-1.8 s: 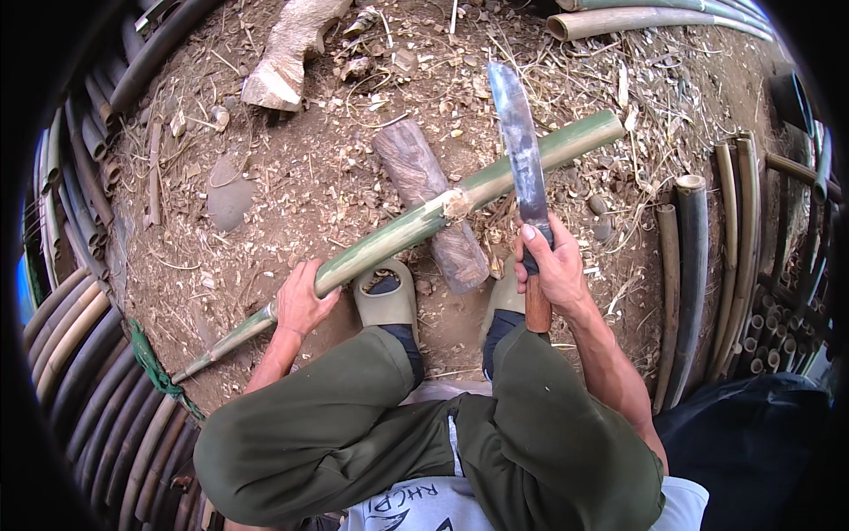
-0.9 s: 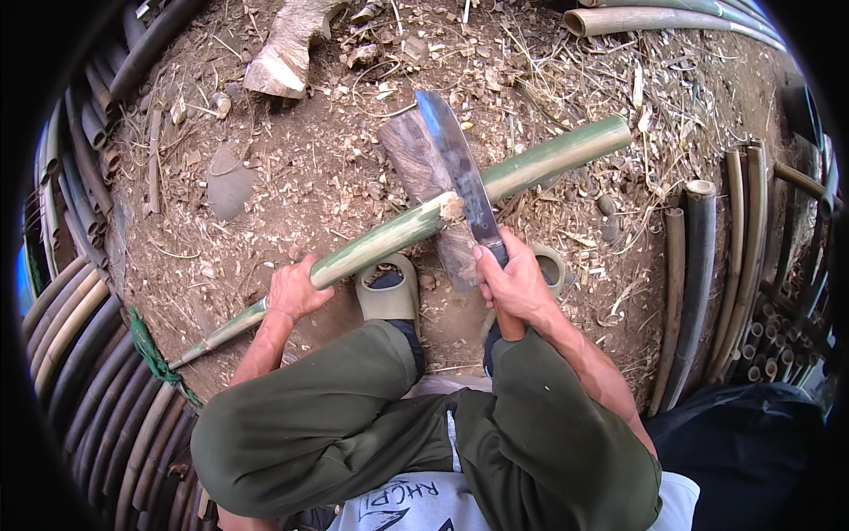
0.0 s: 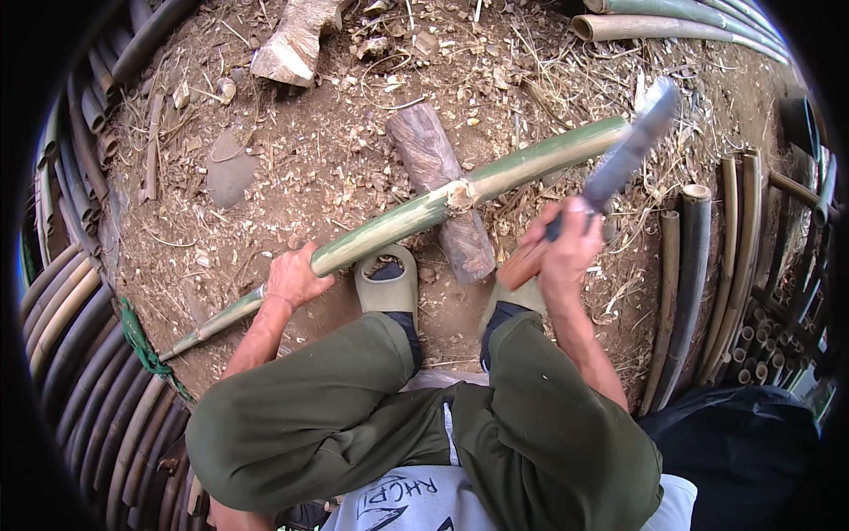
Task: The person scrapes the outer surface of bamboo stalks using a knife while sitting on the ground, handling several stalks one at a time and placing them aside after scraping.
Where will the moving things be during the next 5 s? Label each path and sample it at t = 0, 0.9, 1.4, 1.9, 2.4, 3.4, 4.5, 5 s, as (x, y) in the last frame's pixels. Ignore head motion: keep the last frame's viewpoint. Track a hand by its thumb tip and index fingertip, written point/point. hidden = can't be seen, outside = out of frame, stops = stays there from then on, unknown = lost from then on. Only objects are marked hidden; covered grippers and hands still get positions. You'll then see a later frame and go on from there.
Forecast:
large knife with wooden handle: (605, 183) (560, 166) (484, 195) (530, 176) (528, 178) (549, 176) (575, 180) (462, 210)
right hand: (572, 199)/(561, 204) (543, 198)/(538, 205) (478, 239)/(476, 242) (520, 212)/(516, 225) (507, 219)/(505, 224) (510, 208)/(506, 215) (557, 192)/(548, 197) (462, 250)/(461, 249)

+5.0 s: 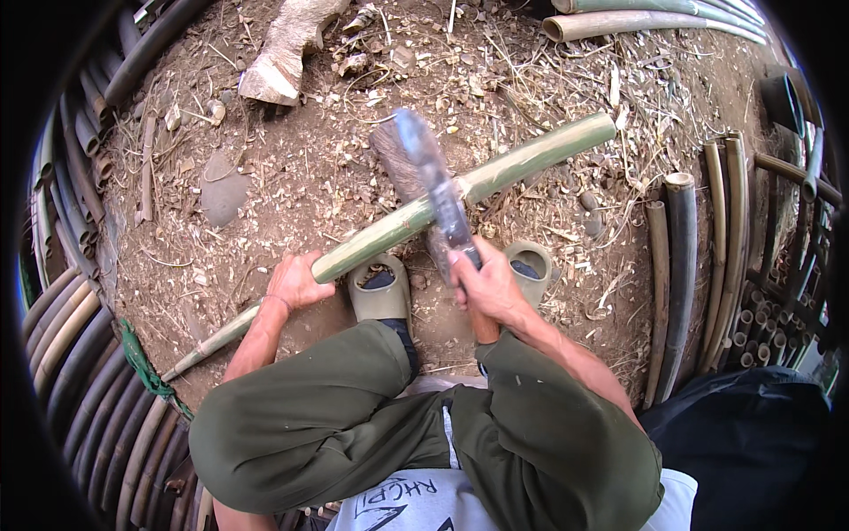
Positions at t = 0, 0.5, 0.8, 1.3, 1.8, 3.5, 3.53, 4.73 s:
green bamboo stalk: (391, 228) (430, 202) (429, 199) (438, 191) (427, 193) (440, 183) (436, 184) (425, 188)
large knife with wooden handle: (450, 215) (483, 184) (509, 154) (464, 212) (530, 141) (547, 141) (528, 146) (506, 178)
left hand: (328, 284)/(323, 265) (377, 250)/(365, 217) (381, 251)/(355, 225) (388, 247)/(364, 224) (378, 249)/(358, 231) (366, 244)/(346, 234) stops
right hand: (452, 253)/(451, 253) (484, 225)/(514, 220) (506, 194)/(531, 203) (496, 212)/(522, 214) (536, 179)/(551, 196) (543, 183)/(561, 194) (528, 195)/(549, 203) (549, 193)/(566, 204)

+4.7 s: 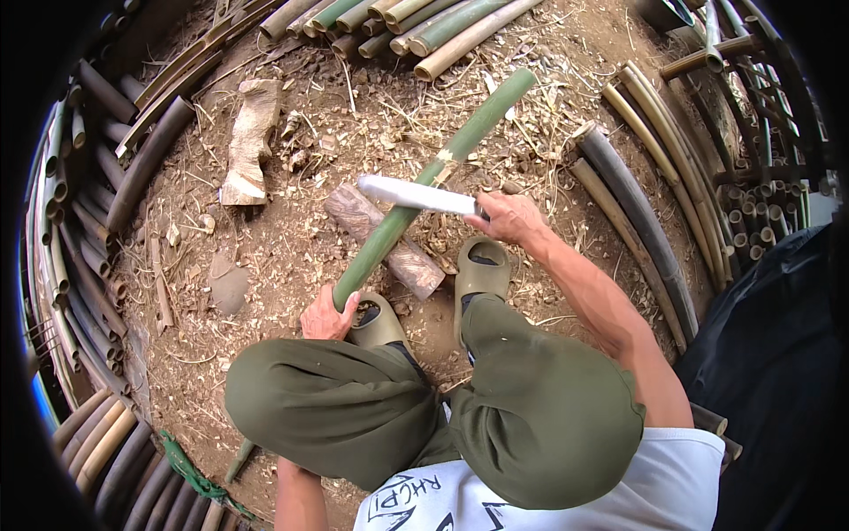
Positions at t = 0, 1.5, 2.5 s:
large knife with wooden handle: (442, 202) (450, 196) (492, 150)
right hand: (479, 197)/(499, 200) (475, 199)/(499, 194) (491, 183)/(512, 191)

